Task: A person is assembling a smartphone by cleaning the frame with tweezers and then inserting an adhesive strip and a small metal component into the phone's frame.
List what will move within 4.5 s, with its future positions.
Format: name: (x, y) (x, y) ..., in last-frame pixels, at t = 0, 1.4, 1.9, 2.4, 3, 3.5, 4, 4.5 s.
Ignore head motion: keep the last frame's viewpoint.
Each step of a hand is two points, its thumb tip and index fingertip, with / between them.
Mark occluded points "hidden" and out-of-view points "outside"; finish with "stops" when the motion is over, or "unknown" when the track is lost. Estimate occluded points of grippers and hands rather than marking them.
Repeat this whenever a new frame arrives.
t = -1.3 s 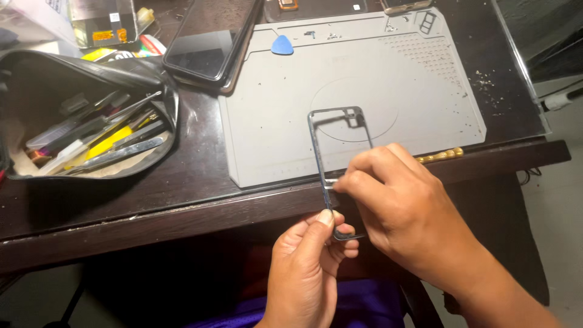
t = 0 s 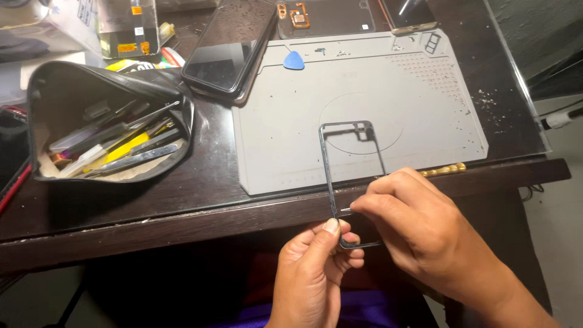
black smartphone frame: (355, 184) (370, 171) (366, 174) (352, 173) (356, 178) (360, 178) (354, 177) (351, 139)
metal tweezers: (347, 210) (360, 222) (412, 194) (527, 107) hidden hidden (518, 83) hidden
left hand: (336, 222)/(350, 228) (355, 225)/(363, 227) (351, 223)/(360, 223) (337, 224)/(343, 220) (336, 229)/(344, 226) (335, 220)/(348, 222) (349, 224)/(354, 222) (340, 201)/(351, 192)
right hand: (372, 209)/(359, 210) (359, 221)/(371, 218) (396, 195)/(405, 198) (509, 128)/(512, 103) (524, 108)/(507, 114) (499, 113)/(498, 99) (486, 114)/(503, 60) (369, 142)/(363, 110)

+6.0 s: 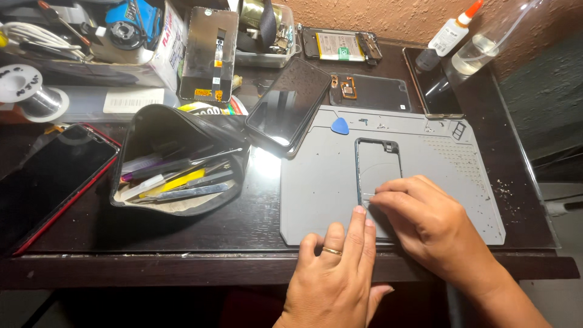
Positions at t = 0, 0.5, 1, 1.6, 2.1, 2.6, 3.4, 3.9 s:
left hand: (386, 287)/(368, 222) (393, 279)/(368, 223) (393, 274)/(368, 222) (400, 281)/(376, 222) (386, 289)/(370, 222) stops
right hand: (386, 209)/(374, 203) (382, 205)/(371, 202) (379, 201)/(370, 200) (397, 202)/(384, 199) (380, 214)/(376, 207) (381, 210)/(370, 203) (384, 205)/(373, 200) (384, 201)/(375, 197)

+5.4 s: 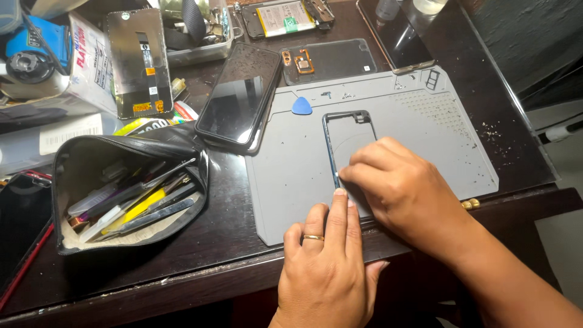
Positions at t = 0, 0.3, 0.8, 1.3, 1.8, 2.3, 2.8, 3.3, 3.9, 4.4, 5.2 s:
metal tweezers: (339, 175) (340, 175) hidden hidden hidden hidden hidden (342, 167) (338, 167) (339, 164) (461, 150)
right hand: (356, 176)/(347, 177) (355, 176)/(347, 175) (360, 165)/(351, 168) (354, 173)/(347, 169) (355, 172)/(349, 171) (352, 166)/(345, 165) (353, 150)/(347, 159) (356, 169)/(350, 162) (361, 167)/(349, 172) (352, 163)/(350, 166) (500, 141)/(489, 137)

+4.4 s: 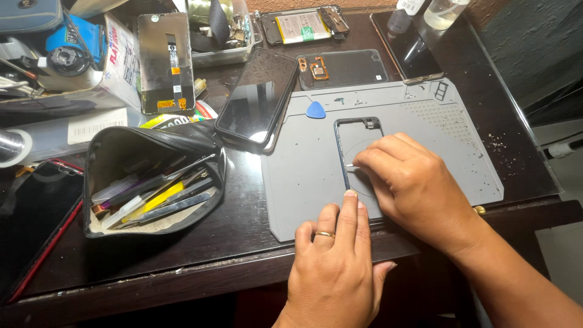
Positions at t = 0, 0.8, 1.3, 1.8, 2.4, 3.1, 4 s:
metal tweezers: (351, 166) (469, 158) (537, 153) (523, 154) (460, 172) (376, 197) (389, 182)
left hand: (389, 265)/(360, 204) (392, 258)/(362, 205) (392, 256)/(361, 204) (406, 261)/(369, 202) outside (343, 238)/(335, 216) (329, 231)/(336, 205)
right hand: (364, 165)/(361, 168) (506, 151)/(495, 147) (509, 155)/(509, 135) (512, 158)/(506, 150) (470, 137)/(474, 131) (384, 208)/(368, 191) (396, 190)/(384, 180)

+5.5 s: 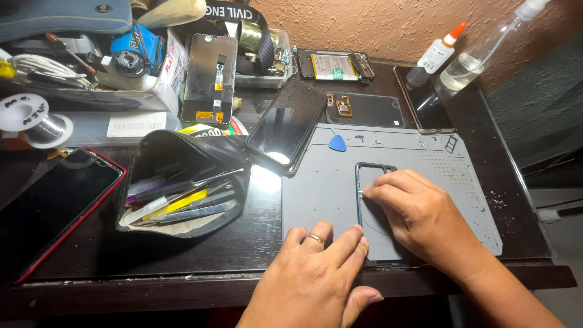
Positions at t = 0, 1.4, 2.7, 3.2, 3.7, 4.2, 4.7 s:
left hand: (378, 294)/(359, 241) (389, 281)/(365, 257) (390, 282)/(366, 255) (390, 280)/(365, 257) (387, 280)/(359, 261) (389, 288)/(365, 246) (388, 289)/(360, 251)
right hand: (382, 198)/(367, 195) (385, 190)/(372, 191) (381, 203)/(373, 199) (377, 214)/(374, 209) (380, 210)/(376, 208) (383, 213)/(372, 209) (382, 218)/(376, 215)

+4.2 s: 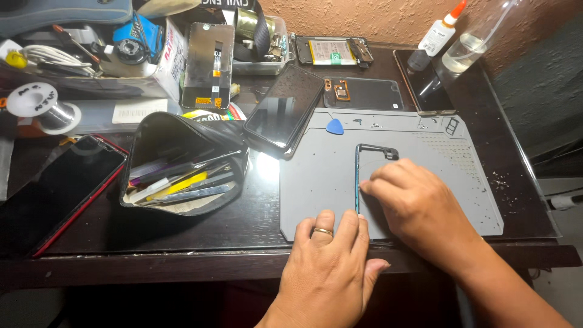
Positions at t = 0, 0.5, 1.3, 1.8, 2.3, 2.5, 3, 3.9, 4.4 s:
metal tweezers: hidden hidden (361, 188) (363, 198) (364, 202) (362, 202) (359, 201) (369, 193) (377, 191)
left hand: (382, 263)/(359, 223) (382, 264)/(355, 228) (382, 265)/(358, 216) (383, 264)/(359, 215) (385, 268)/(360, 218) (383, 266)/(358, 216) (384, 264)/(361, 215) (391, 264)/(360, 213) (405, 268)/(373, 209)
right hand: (377, 192)/(367, 188) (377, 196)/(371, 193) (378, 190)/(369, 193) (378, 210)/(367, 206) (375, 209)/(372, 209) (374, 209)/(372, 210) (371, 206)/(366, 206) (375, 193)/(375, 193) (387, 195)/(383, 187)

